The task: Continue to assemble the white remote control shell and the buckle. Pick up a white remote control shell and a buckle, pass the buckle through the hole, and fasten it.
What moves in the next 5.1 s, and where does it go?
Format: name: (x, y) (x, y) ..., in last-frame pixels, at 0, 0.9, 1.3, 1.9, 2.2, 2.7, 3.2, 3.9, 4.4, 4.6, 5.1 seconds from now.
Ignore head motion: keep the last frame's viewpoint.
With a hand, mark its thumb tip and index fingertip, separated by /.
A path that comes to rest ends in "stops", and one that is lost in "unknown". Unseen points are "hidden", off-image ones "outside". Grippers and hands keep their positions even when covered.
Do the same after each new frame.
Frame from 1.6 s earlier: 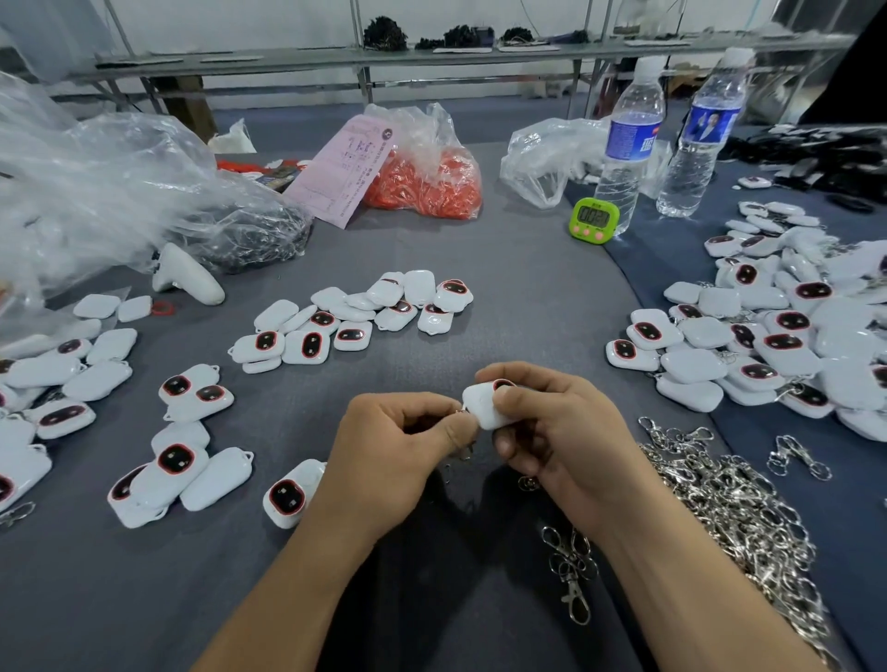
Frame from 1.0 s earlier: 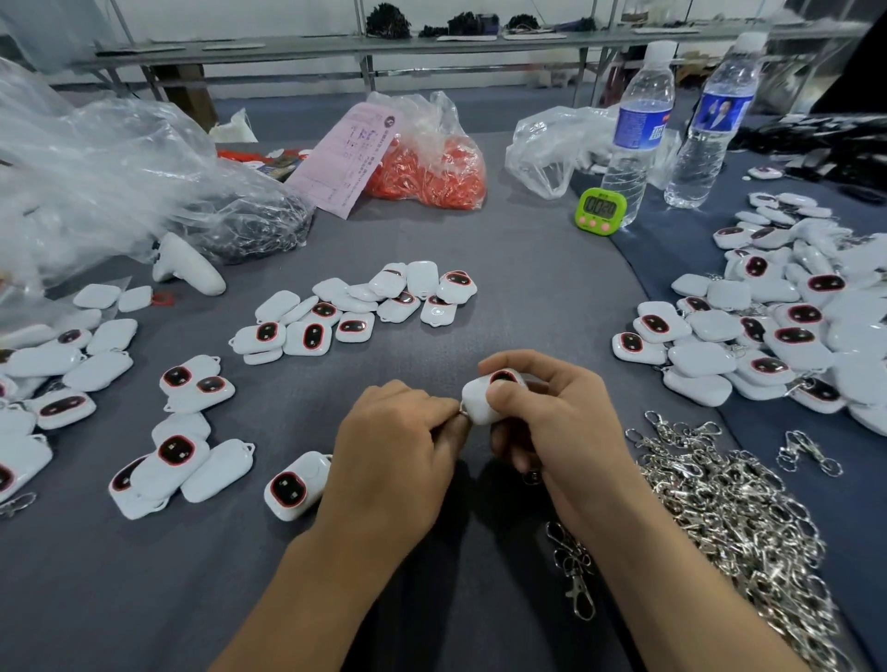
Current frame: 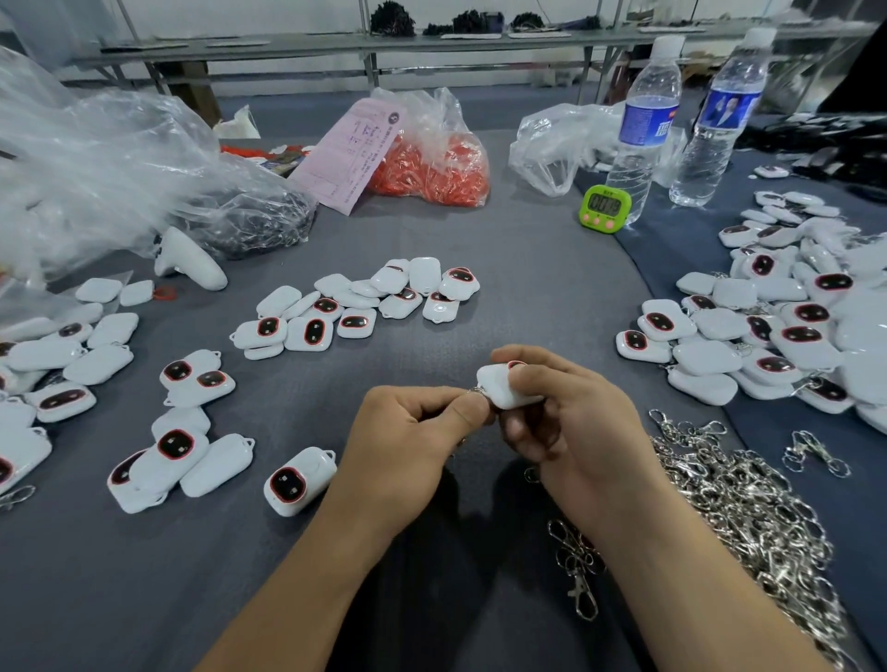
white remote control shell: (509, 384) (500, 388) (494, 389) (532, 364) (624, 392) (840, 459) stops
white remote control shell: (299, 481) (299, 481) (299, 481) (299, 481) (299, 481) (311, 464) (397, 443) (477, 395) (514, 408) (512, 407) (528, 400)
silver metal buckle: (532, 474) (532, 474) (532, 474) (532, 474) (532, 474) (532, 474) (525, 475) (449, 458) (461, 428) (462, 426) (466, 422)
left hand: (482, 393)/(503, 405) (478, 405)/(485, 429) (477, 407)/(480, 425) (463, 407)/(459, 384) (420, 411)/(422, 388) (348, 472)/(370, 414) (421, 425)/(418, 387) (433, 400)/(445, 369) (462, 424)/(463, 422) (447, 418)/(468, 400) (447, 410)/(456, 406)
right hand: (505, 384)/(489, 363) (498, 386)/(485, 367) (496, 387)/(481, 370) (525, 374)/(517, 344) (643, 309)/(609, 298) (506, 424)/(509, 414) (536, 469)/(516, 464) (470, 411)/(466, 381) (488, 413)/(498, 389) (462, 422)/(463, 413) (479, 417)/(475, 408)

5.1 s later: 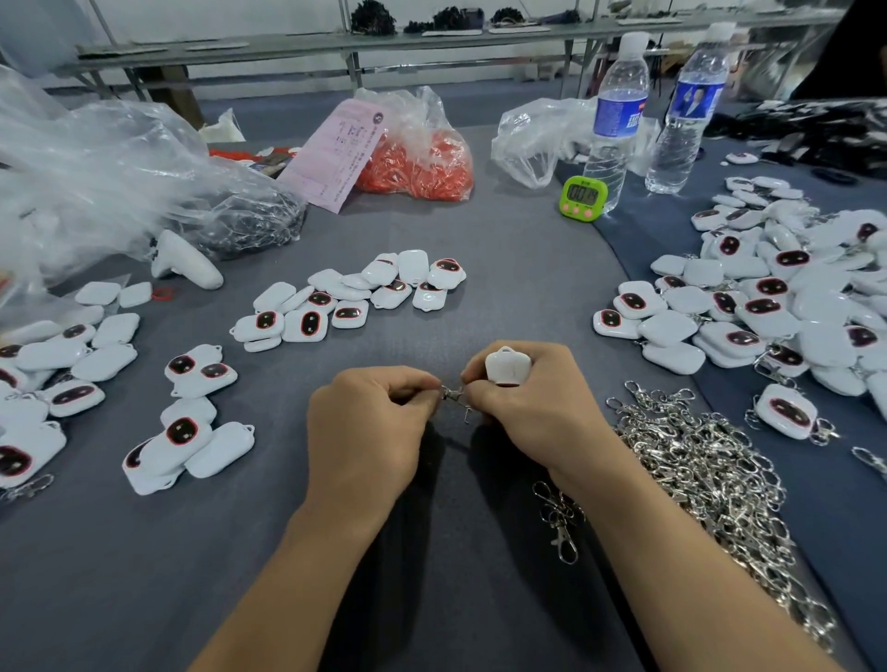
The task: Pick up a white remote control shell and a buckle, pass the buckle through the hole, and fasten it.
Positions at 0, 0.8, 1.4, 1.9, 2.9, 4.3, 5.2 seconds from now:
white remote control shell: (507, 369) (507, 377) (511, 373) (516, 372) (519, 375) (480, 380) (482, 395)
silver metal buckle: (455, 398) (463, 414) (467, 408) (466, 414) (471, 411) (462, 414) (461, 419)
left hand: (438, 388)/(445, 383) (456, 390)/(466, 381) (462, 390)/(467, 385) (458, 395)/(465, 384) (464, 407)/(470, 400) (453, 415)/(444, 416) (464, 415)/(468, 408)
right hand: (467, 393)/(463, 384) (473, 388)/(464, 394) (475, 383)/(467, 385) (472, 384)/(466, 385) (475, 389)/(468, 393) (479, 387)/(475, 386) (484, 386)/(467, 379)

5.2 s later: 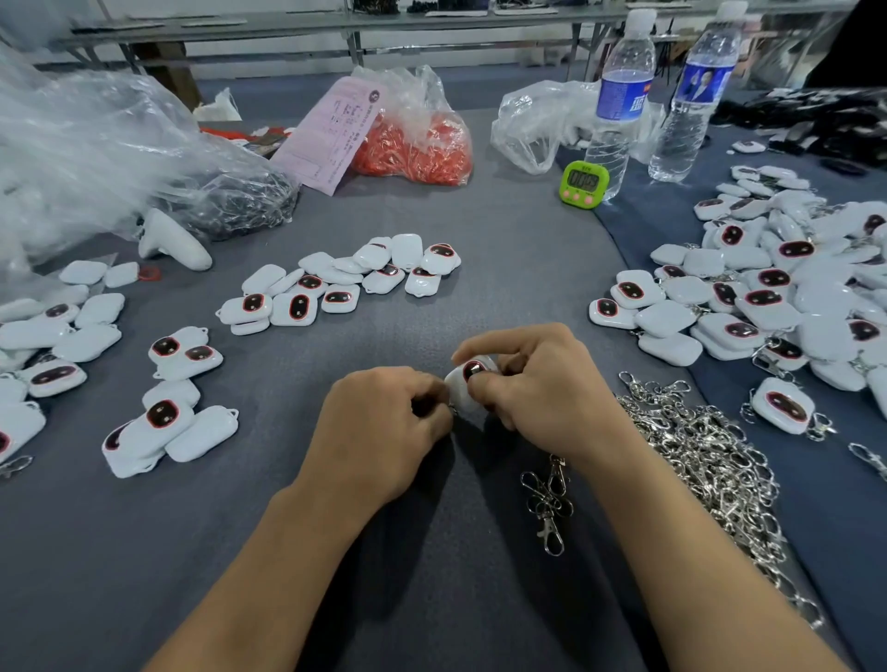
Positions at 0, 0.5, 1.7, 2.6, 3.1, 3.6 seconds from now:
white remote control shell: (471, 382) (479, 376) (478, 366) (477, 361) (491, 350) (487, 355)
silver metal buckle: (450, 407) (448, 393) (451, 393) (452, 393) (452, 395) (457, 375)
left hand: (453, 403)/(458, 396) (444, 393)/(454, 384) (451, 386)/(432, 413) (442, 380)/(422, 409) (463, 358)/(480, 366) (462, 373)/(462, 391)
right hand: (475, 373)/(457, 366) (480, 369)/(466, 359) (477, 361)/(465, 350) (475, 357)/(466, 343) (494, 349)/(468, 339) (491, 345)/(477, 337)

